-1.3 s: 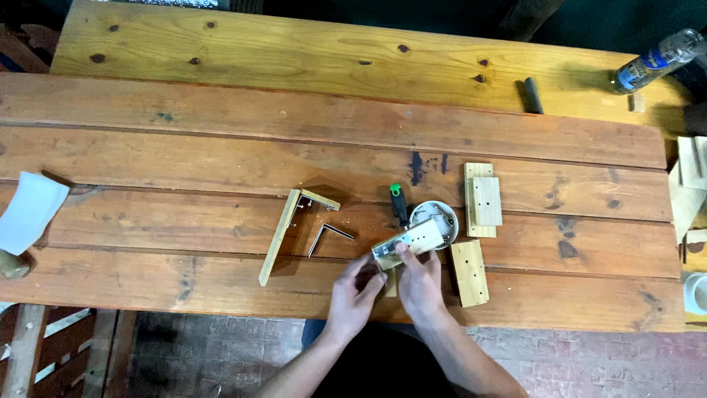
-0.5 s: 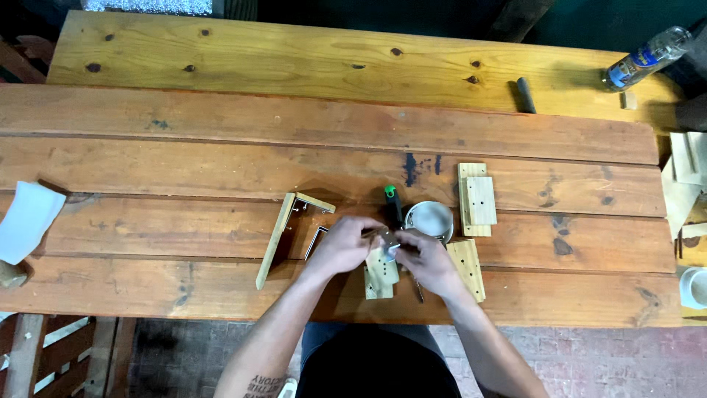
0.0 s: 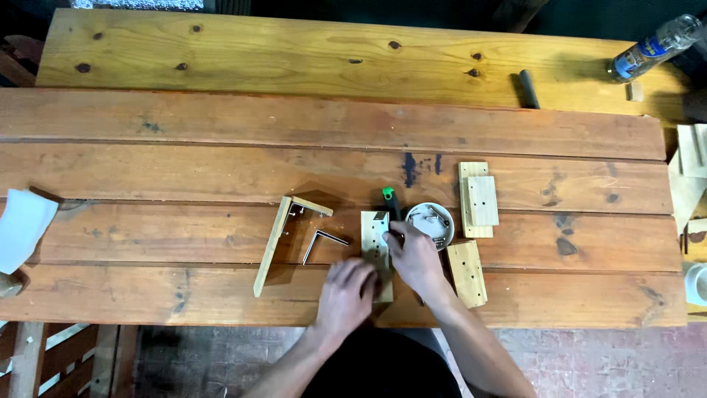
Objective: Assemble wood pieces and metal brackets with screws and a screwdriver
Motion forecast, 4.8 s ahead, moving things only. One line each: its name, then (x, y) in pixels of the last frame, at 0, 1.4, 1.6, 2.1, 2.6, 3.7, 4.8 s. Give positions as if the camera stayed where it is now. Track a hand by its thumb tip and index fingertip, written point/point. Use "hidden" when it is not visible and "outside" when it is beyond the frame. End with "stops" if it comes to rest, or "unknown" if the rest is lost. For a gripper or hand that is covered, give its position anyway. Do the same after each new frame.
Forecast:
green and black screwdriver: (394, 212) (394, 212) (394, 212) (394, 212) (394, 212) (441, 262) (424, 260)
left hand: (372, 275)/(373, 272) (386, 256)/(392, 246) (386, 253)/(390, 246) (379, 256)/(391, 244) (389, 258)/(392, 249) stops
right hand: (386, 236)/(391, 225) (418, 225)/(416, 222) (417, 223)/(418, 224) (395, 253)/(396, 255) (397, 257)/(393, 259) (402, 259)/(408, 259) (402, 264)/(402, 261)

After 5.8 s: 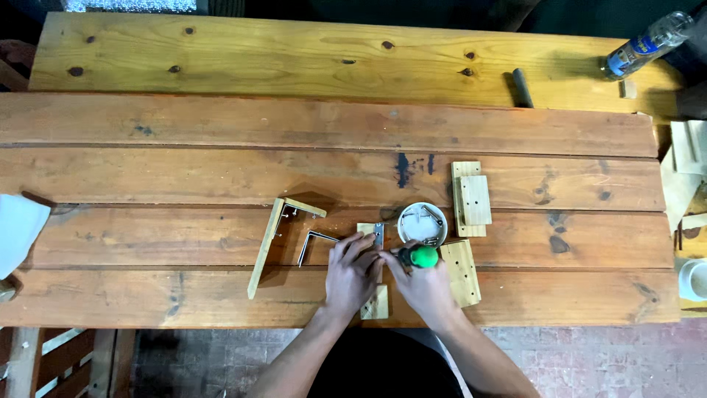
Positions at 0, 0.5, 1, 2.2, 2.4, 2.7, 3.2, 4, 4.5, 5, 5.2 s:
green and black screwdriver: (405, 255) (394, 226) (393, 224) (393, 224) (393, 224) (393, 224) (393, 224) (393, 224) (396, 234) (437, 246) (426, 246)
left hand: (383, 257)/(383, 251) (385, 253)/(381, 253) (382, 254)/(380, 253) (378, 257)/(381, 251) (377, 258)/(381, 250) (376, 258)/(380, 250) (373, 261)/(379, 249) (375, 264)/(382, 239) (368, 285)/(381, 242) (367, 263)/(381, 241) (371, 267)/(381, 241)
right hand: (385, 251)/(399, 263) (395, 260)/(399, 255) (415, 242)/(413, 241) (413, 231)/(416, 235) (410, 233)/(410, 237) (405, 234)/(406, 239) (396, 235)/(392, 235) (381, 234)/(388, 238) (395, 265)/(399, 262) (399, 242)/(408, 241) (397, 244)/(400, 241)

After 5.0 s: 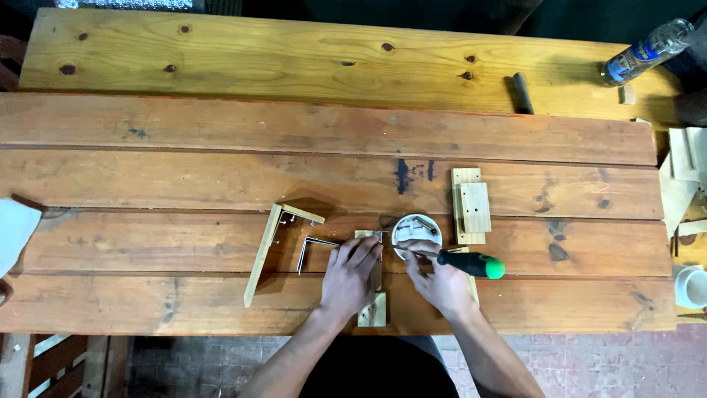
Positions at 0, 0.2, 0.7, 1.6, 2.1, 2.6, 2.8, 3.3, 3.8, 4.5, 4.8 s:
green and black screwdriver: (440, 258) (429, 260) (410, 264) (418, 261) (406, 264) (399, 255) (403, 254) (412, 259) (411, 244) (431, 227) (400, 245)
left hand: (367, 270)/(381, 249) (370, 275)/(380, 248) (370, 269)/(382, 248) (370, 266)/(382, 247) (371, 266)/(383, 247) (370, 265)/(383, 250) (372, 265)/(384, 249) (372, 266)/(383, 248) (371, 263)/(383, 250) (369, 260)/(378, 248) (382, 244)/(376, 242)
right hand: (400, 251)/(409, 250) (397, 253)/(401, 251) (395, 252)/(394, 256) (396, 251)/(397, 258) (394, 252)/(388, 251) (388, 246)/(384, 247) (384, 251)/(389, 248) (392, 252)/(389, 250) (382, 245)/(395, 249) (398, 241)/(410, 244) (397, 272)/(402, 262)

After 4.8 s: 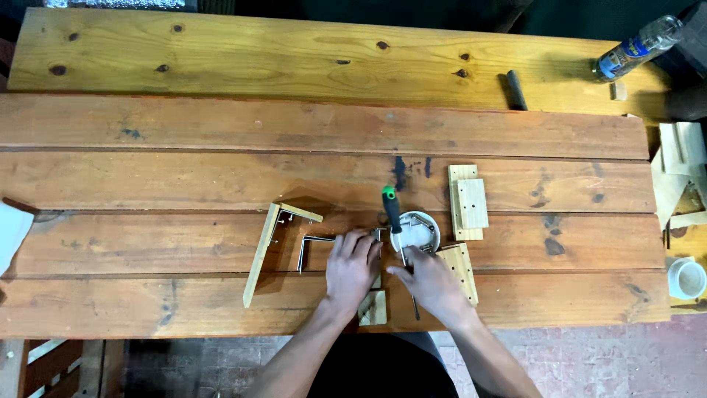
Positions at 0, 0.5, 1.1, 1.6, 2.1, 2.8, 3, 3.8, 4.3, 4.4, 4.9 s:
wood piece with metal bracket: (371, 252) (369, 251) (369, 249) (374, 248) (400, 284) (380, 249) (380, 236) (376, 239) stops
green and black screwdriver: (400, 243) (388, 266) stops
small wood block: (373, 307) (373, 307) (373, 307) (373, 307) (373, 307) (371, 283) (373, 270) (374, 261) stops
left hand: (380, 243)/(374, 241) (377, 257)/(363, 240) (380, 274)/(356, 247) (360, 274)/(362, 249) (364, 293)/(400, 280) (367, 299)/(367, 291) (367, 289)/(357, 284) (364, 274)/(360, 264) (369, 273)/(355, 257) (368, 275)/(356, 257) (365, 270)/(363, 259)
right hand: (395, 270)/(401, 260) (391, 277)/(389, 251) (400, 259)/(398, 253) (433, 233)/(429, 227) (381, 289)/(387, 279) (372, 255)/(372, 244) (373, 242)/(373, 232) (366, 242)/(364, 233) (361, 241)/(359, 228) (362, 242)/(358, 228) (372, 243)/(369, 227)

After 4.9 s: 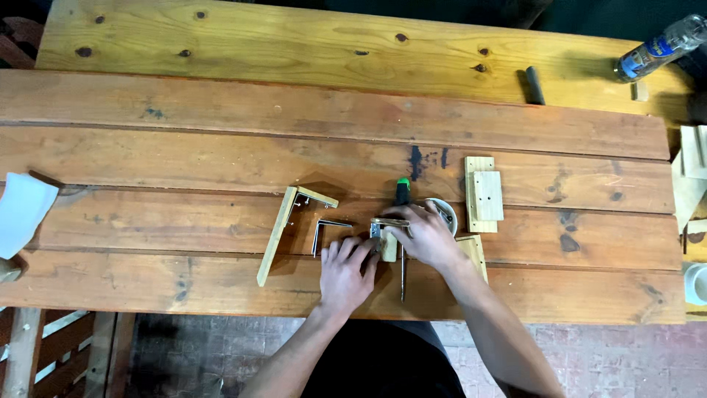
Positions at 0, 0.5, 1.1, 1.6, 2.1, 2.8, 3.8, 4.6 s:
right hand: (386, 228)/(383, 212) (391, 222)/(393, 217) (410, 227)/(413, 208) (423, 234)/(421, 235) (421, 237)/(418, 229) (387, 249)/(383, 243) (387, 252)/(382, 250) (385, 250)/(378, 251)

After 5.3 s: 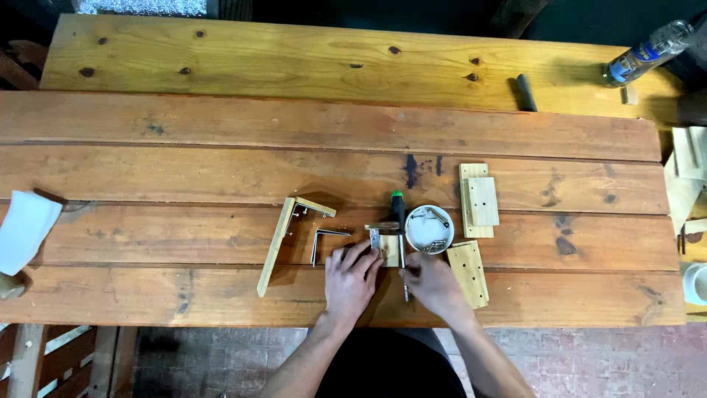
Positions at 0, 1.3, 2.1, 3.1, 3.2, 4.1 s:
green and black screwdriver: (401, 239) (411, 264) (411, 264) (406, 272) (407, 273) (418, 230)
right hand: (401, 275)/(404, 266) (394, 262)/(392, 258) (386, 262)/(390, 258) (392, 268)/(385, 264) (386, 267)/(384, 265) (411, 258)/(415, 266)

